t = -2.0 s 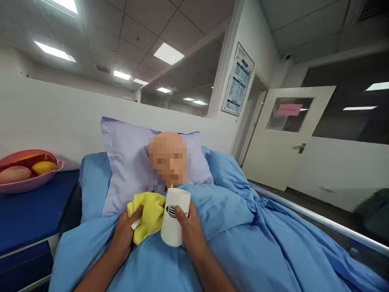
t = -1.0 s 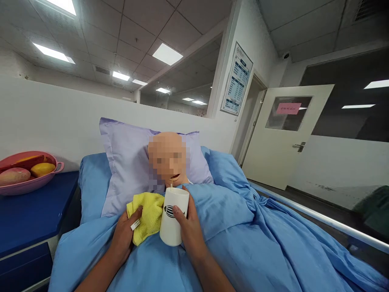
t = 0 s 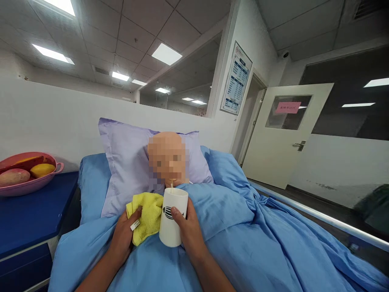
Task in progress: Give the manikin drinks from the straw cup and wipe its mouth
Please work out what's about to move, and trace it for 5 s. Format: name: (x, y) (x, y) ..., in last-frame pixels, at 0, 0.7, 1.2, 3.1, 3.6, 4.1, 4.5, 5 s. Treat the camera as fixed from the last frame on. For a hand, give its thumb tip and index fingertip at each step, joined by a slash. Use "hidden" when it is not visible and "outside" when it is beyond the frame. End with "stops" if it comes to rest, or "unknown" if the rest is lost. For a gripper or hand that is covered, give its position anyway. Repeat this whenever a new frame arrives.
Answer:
white cup with straw: (173, 217) (173, 217) (171, 218) (185, 214) stops
yellow cloth: (145, 216) (145, 216) (144, 216) (131, 166) (172, 177) (180, 173) (170, 181) (173, 169)
left hand: (144, 207)/(143, 203) (144, 207)/(144, 202) (143, 209)/(143, 205) (126, 166)/(121, 159) (176, 190)/(184, 183) (177, 179)/(189, 174) (173, 197)/(183, 191) (186, 180)/(194, 177)
right hand: (172, 206)/(174, 195) (171, 205)/(174, 195) (164, 212)/(168, 199) (186, 202)/(190, 195) stops

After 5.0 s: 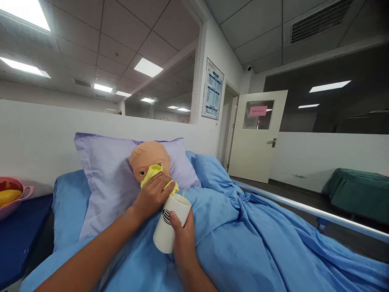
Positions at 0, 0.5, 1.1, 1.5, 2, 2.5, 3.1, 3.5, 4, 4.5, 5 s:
white cup with straw: (171, 223) (172, 222) (173, 222) (168, 224) (160, 231) (162, 228) (160, 229) (160, 229) (158, 230) (158, 231) (163, 230)
yellow cloth: (156, 178) (150, 194) (150, 190) (130, 224) (127, 249) (126, 252) (126, 252) (127, 253) (126, 253) (126, 254) (113, 214)
left hand: (170, 187)/(177, 184) (151, 203)/(162, 196) (161, 203)/(168, 195) (123, 212)/(121, 207) (122, 233)/(123, 230) (122, 236)/(122, 234) (122, 237)/(121, 234) (122, 237)/(121, 234) (120, 236)/(122, 232) (122, 237)/(123, 232) (112, 213)/(107, 206)
right hand: (171, 209)/(177, 201) (171, 210)/(176, 202) (173, 209)/(178, 202) (164, 217)/(171, 206) (151, 229)/(160, 211) (158, 219)/(164, 210) (156, 218)/(161, 208) (154, 221)/(159, 209) (152, 222)/(158, 213) (152, 219)/(156, 209) (160, 220)/(166, 208)

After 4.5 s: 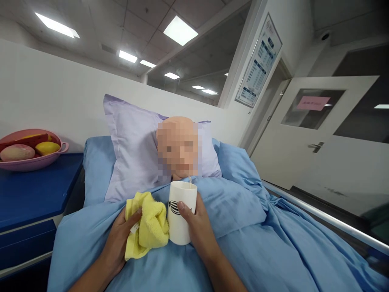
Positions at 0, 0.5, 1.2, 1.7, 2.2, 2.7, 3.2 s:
white cup with straw: (182, 213) (188, 214) (205, 208) (202, 208) (201, 209) (160, 205) (119, 201)
yellow cloth: (147, 224) (139, 185) (183, 186) (185, 175) (193, 171) (136, 193) outside
left hand: (145, 208)/(144, 202) (139, 185)/(134, 176) (180, 194)/(186, 191) (187, 186)/(197, 182) (194, 178)/(204, 172) (125, 191)/(136, 180) outside
right hand: (178, 200)/(180, 190) (188, 204)/(191, 192) (209, 196)/(209, 189) stops

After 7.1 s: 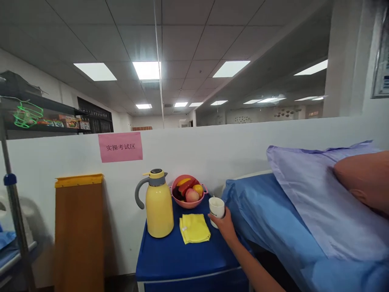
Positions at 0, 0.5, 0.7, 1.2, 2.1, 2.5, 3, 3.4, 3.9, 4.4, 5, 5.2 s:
white cup with straw: (216, 212) (216, 214) (219, 223) (230, 258) outside outside outside outside outside outside outside outside
yellow thermos jug with gray handle: (159, 205) (159, 205) (159, 205) (158, 208) (70, 269) (65, 276) outside (100, 284) (109, 281) (110, 281) outside outside
right hand: (210, 212)/(221, 204) (209, 211)/(218, 207) (212, 219)/(220, 213) (219, 251)/(227, 236) outside/(208, 288) outside outside outside outside outside outside outside

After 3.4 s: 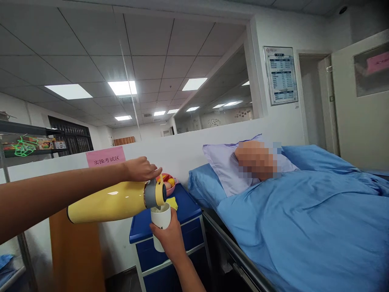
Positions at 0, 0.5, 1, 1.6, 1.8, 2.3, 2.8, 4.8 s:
white cup with straw: (161, 226) (162, 226) (165, 224) (166, 226) (167, 226) (168, 227) (180, 228) hidden
yellow thermos jug with gray handle: (115, 201) (118, 197) (119, 194) (121, 193) (126, 193) (131, 194) (135, 196) (146, 187)
left hand: (151, 170)/(159, 170) (156, 170)/(163, 170) (157, 169)/(165, 169) (163, 169)/(168, 169) (167, 170)/(171, 170) (169, 174)/(172, 173) (141, 160)/(146, 156) (173, 209)/(172, 203)
right hand: (153, 225)/(162, 210) (155, 225)/(164, 209) (157, 223)/(166, 208) (158, 223)/(166, 209) (158, 224)/(166, 208) (159, 225)/(166, 211) (174, 226)/(181, 214) unknown

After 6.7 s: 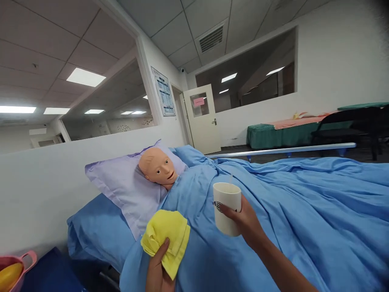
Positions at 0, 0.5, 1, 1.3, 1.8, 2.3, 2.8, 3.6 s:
white cup with straw: (227, 208) (187, 188) (184, 190) (185, 190) (188, 194) stops
yellow cloth: (167, 238) (173, 218) (176, 231) (168, 231) (164, 232) (163, 230) stops
left hand: (171, 239)/(165, 229) (169, 209)/(175, 202) (166, 218)/(169, 214) (167, 218)/(164, 215) (168, 218)/(164, 214) (169, 217)/(164, 214) stops
right hand: (219, 203)/(222, 194) (181, 185)/(184, 179) (179, 190)/(181, 184) (182, 194)/(182, 184) (183, 193)/(181, 187) (184, 193)/(180, 187) (186, 186)/(182, 184) (186, 187)/(181, 184)

